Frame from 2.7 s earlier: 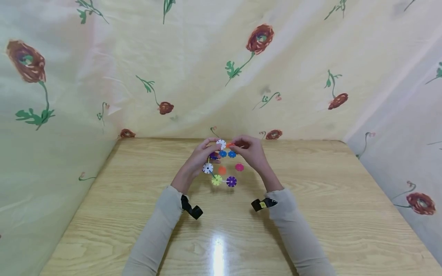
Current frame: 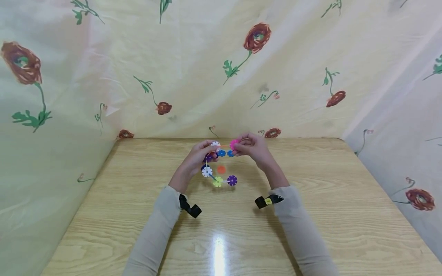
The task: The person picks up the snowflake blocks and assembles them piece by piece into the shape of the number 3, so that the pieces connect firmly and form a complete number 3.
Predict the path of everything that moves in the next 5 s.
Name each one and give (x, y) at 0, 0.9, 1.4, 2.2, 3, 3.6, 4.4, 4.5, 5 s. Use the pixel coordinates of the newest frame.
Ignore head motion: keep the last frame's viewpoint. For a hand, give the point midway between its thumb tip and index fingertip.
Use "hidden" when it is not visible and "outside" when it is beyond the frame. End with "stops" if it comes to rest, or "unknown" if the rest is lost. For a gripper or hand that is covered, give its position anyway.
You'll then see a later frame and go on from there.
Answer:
pink snowflake block: (235, 145) (231, 149) (229, 152) (223, 155) (222, 152) stops
orange snowflake block: (221, 169) (221, 169) (221, 169) (222, 170) (231, 151) stops
right hand: (242, 144) (240, 147) (237, 151) (229, 170) (239, 151) stops

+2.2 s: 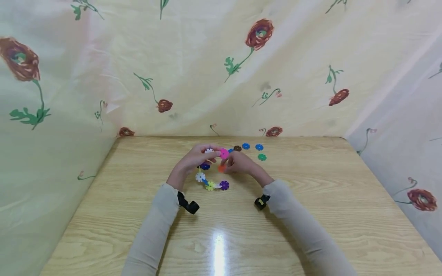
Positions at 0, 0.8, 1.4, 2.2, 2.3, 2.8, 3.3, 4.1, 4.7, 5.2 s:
orange snowflake block: (222, 169) (232, 150) (232, 147) (232, 146) (231, 147) (232, 149) (232, 150) (233, 151) (229, 150) (228, 151)
green snowflake block: (262, 157) hidden hidden hidden hidden hidden hidden (261, 157) (239, 147) (236, 150)
right hand: (230, 169) (240, 149) (240, 147) (240, 147) (240, 148) (239, 149) (250, 147) (266, 158) (246, 147) (243, 148)

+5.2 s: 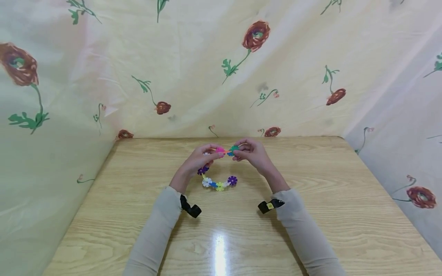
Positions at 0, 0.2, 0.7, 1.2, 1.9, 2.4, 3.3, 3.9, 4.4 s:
pink snowflake block: (220, 151) (219, 151) (218, 151) (216, 152) (217, 154) (222, 157) (222, 156) (224, 158) (228, 166)
orange snowflake block: (227, 152) (227, 152) (225, 151) (224, 152) (224, 153) (229, 157) (229, 155) (231, 159) (235, 170)
green snowflake block: (234, 150) (233, 151) (231, 151) (231, 152) (231, 153) (236, 156) (236, 155) (238, 161) (241, 173)
blue snowflake block: hidden hidden hidden hidden (258, 148) (258, 152) (256, 155) (254, 154) (234, 155)
left hand: (230, 152) (230, 152) (230, 152) (228, 154) (228, 155) (228, 159) (228, 155) (226, 158) (230, 165)
right hand: (241, 149) (240, 149) (238, 149) (250, 141) (265, 148) (267, 153) (265, 155) (262, 154) (242, 152)

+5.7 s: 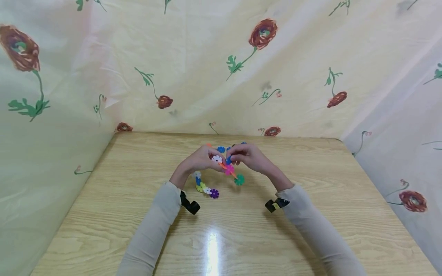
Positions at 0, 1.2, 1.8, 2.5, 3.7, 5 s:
multicolored snowflake block chain: (205, 170) (208, 171) (207, 163) (215, 158) (205, 146) (207, 143)
pink snowflake block: (229, 169) (231, 173) (230, 171) (223, 170) (215, 161) (214, 161)
orange snowflake block: (234, 176) (234, 181) (233, 178) (220, 176) (213, 168) (211, 166)
green snowflake block: (239, 180) (238, 186) (236, 185) (219, 184) (211, 175) (208, 172)
blue snowflake block: (229, 161) (232, 166) (232, 164) (227, 164) (219, 155) (219, 158)
left hand: (232, 168) (233, 169) (231, 157) (229, 166) (221, 158) (222, 157)

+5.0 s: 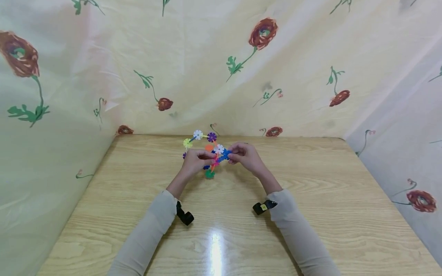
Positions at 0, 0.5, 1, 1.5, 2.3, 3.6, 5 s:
multicolored snowflake block chain: (208, 145) (208, 144) (209, 144) (206, 146) (197, 174) stops
pink snowflake block: (215, 163) (215, 163) (215, 163) (217, 160) (214, 176) (211, 176) (213, 180)
orange snowflake block: (212, 168) (212, 169) hidden hidden (218, 182) (215, 183) (216, 188)
green snowflake block: (209, 174) (209, 175) (210, 174) (214, 175) (222, 188) (219, 189) (219, 194)
blue snowflake block: (220, 159) (220, 159) (220, 158) (221, 155) (214, 170) (213, 169) (215, 173)
blue snowflake block: (226, 154) (225, 154) (226, 154) (226, 152) (214, 164) (214, 162) (216, 166)
right hand: (235, 154) (234, 154) (234, 154) (234, 150) (222, 158) (233, 153) (227, 155)

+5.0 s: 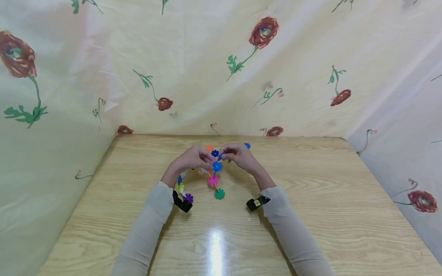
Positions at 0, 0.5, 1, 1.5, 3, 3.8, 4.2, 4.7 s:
multicolored snowflake block chain: (196, 172) (196, 172) (195, 172) (196, 171) (196, 171) (186, 171) (186, 170) (191, 171)
orange snowflake block: (209, 175) (211, 176) (209, 176) (210, 176) (210, 170) (199, 172) (200, 170) (204, 171)
pink snowflake block: (213, 180) (215, 183) (213, 181) (214, 182) (216, 175) (204, 176) (205, 175) (209, 176)
orange snowflake block: (217, 188) (218, 190) (217, 189) (217, 190) (221, 181) (210, 181) (210, 180) (214, 182)
green snowflake block: (220, 194) (221, 195) (220, 194) (221, 196) (227, 185) (215, 186) (216, 184) (219, 187)
blue snowflake block: (215, 173) (216, 175) (215, 174) (216, 174) (216, 168) (205, 170) (205, 168) (209, 169)
blue snowflake block: (217, 166) (218, 168) (217, 166) (218, 168) (216, 161) (205, 164) (205, 162) (209, 163)
blue snowflake block: (220, 156) (219, 157) (220, 158) (220, 159) (219, 155) (209, 155) (209, 155) hidden
dark blue snowflake block: hidden hidden hidden hidden hidden (207, 167) (210, 168) (226, 160)
left hand: (221, 165) (220, 166) (221, 165) (223, 165) (221, 159) (211, 159) (213, 157) (219, 158)
right hand: (227, 155) (227, 156) (228, 156) (227, 158) (228, 154) (216, 165) (217, 169) (232, 158)

